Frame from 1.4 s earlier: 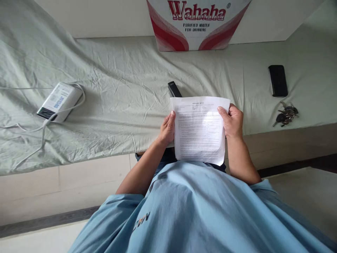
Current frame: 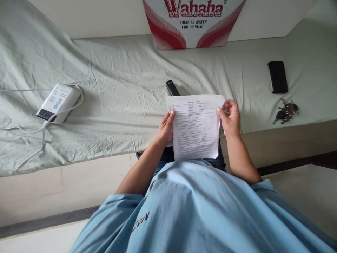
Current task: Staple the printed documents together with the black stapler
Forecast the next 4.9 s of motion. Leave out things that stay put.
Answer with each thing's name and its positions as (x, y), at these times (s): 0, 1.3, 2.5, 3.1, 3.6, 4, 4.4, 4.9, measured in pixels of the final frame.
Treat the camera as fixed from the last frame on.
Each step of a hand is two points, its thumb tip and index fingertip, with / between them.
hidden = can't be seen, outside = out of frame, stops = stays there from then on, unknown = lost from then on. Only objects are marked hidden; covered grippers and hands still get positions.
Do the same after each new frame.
stack of printed documents: (196, 127) (206, 128) (205, 124) (203, 122) (207, 126) (212, 121) (203, 117) (218, 106)
left hand: (175, 110)/(177, 112) (180, 109)/(178, 113) (172, 107)/(171, 104) (171, 113)/(179, 98) (172, 109)/(178, 96) (176, 120)/(184, 118) (176, 112)/(178, 113) (170, 110)/(186, 114)
right hand: (217, 108)/(222, 102) (220, 112)/(223, 118) (214, 101)/(218, 106) (215, 100)/(217, 105) (219, 114)/(222, 116) (233, 114)/(231, 113) (224, 107)/(219, 107) (231, 102)/(217, 96)

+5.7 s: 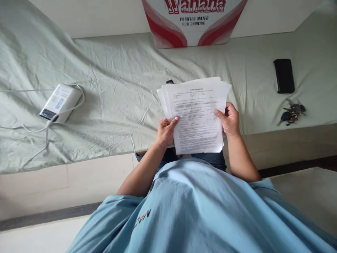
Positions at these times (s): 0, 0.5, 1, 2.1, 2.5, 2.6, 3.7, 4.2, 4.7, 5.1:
stack of printed documents: (196, 117) (196, 119) (208, 119) (199, 118) (198, 119) (198, 117) (204, 121) (203, 121) (198, 119) (198, 121)
left hand: (178, 117)/(179, 117) (168, 111)/(178, 113) (170, 110)/(177, 111) (173, 113)/(180, 113) (172, 111)/(178, 113) (171, 111)/(178, 114) (175, 113)/(180, 116) (175, 112)/(177, 113) (169, 112)/(177, 114) (176, 115)/(179, 115)
right hand: (213, 110)/(218, 108) (215, 109)/(216, 114) (229, 110)/(228, 111) (218, 108)/(217, 107) (217, 107)/(216, 107) (220, 106)/(220, 109) (228, 106)/(231, 110) (226, 106)/(230, 110) (219, 104)/(222, 109) (216, 105)/(220, 109)

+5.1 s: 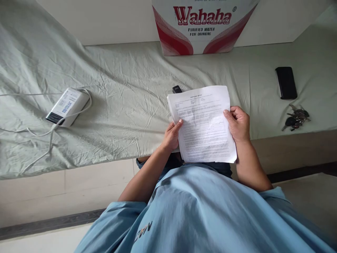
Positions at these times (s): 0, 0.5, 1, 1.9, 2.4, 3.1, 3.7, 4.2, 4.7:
stack of printed documents: (204, 125) (202, 125) (202, 124) (203, 125) (202, 126) (203, 123) (203, 108) (203, 124) (216, 130)
left hand: (183, 119)/(185, 119) (185, 120)/(187, 120) (185, 120)/(187, 121) (188, 122)/(192, 124) (189, 124)/(191, 123) (184, 122)/(186, 123) (162, 123)/(159, 114) (176, 128)/(170, 123) (187, 124)/(181, 125)
right hand: (223, 110)/(225, 114) (225, 111)/(226, 106) (224, 110)/(227, 114) (227, 111)/(229, 111) (225, 112)/(227, 113) (230, 119)/(223, 115) (229, 126)/(228, 120) (223, 129)/(222, 125) (234, 140)/(232, 134)

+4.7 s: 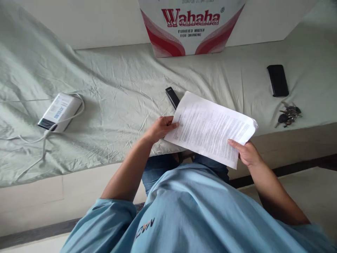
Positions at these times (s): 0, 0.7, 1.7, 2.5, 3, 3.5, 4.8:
stack of printed documents: (211, 130) (217, 124) (228, 126) (197, 126) (206, 127) (200, 133) (198, 130)
left hand: (182, 125)/(176, 126) (170, 115)/(176, 102) (179, 121)/(177, 105) (187, 129)/(185, 123) (175, 120)/(181, 121) stops
right hand: (228, 140)/(227, 133) (228, 140)/(230, 135) (233, 147)/(236, 140) (222, 130)/(224, 122) (226, 126)/(228, 132) (220, 127)/(220, 130) (218, 121)/(218, 123)

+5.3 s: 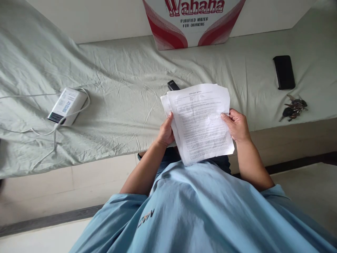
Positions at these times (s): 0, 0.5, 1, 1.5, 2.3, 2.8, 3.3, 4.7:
stack of printed documents: (200, 124) (200, 123) (201, 123) (198, 124) (188, 113) (201, 93) (210, 108) (221, 117)
left hand: (172, 111)/(181, 112) (170, 111)/(179, 112) (172, 111)/(179, 113) (176, 114)/(181, 115) (164, 110)/(171, 111) (161, 113)/(160, 102) (179, 112)/(178, 114) (181, 108)/(177, 105)
right hand: (220, 115)/(222, 118) (222, 113)/(225, 119) (221, 111)/(223, 116) (216, 114)/(219, 118) (228, 123)/(220, 116) (226, 124)/(228, 115) (230, 123)/(231, 114) (230, 135)/(232, 131)

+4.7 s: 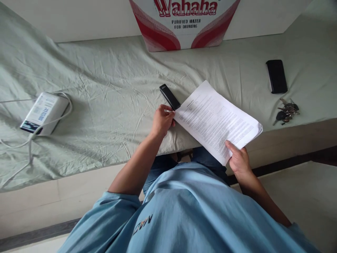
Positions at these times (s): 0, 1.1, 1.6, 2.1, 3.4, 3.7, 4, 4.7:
stack of printed documents: (216, 122) (216, 117) (227, 123) (196, 127) (198, 124) stops
left hand: (175, 112)/(170, 110) (167, 118)/(176, 103) (170, 115)/(171, 106) (182, 127)/(180, 125) (173, 117)/(178, 118) (167, 114)/(178, 116) (169, 115)/(179, 118) (174, 122)/(180, 119)

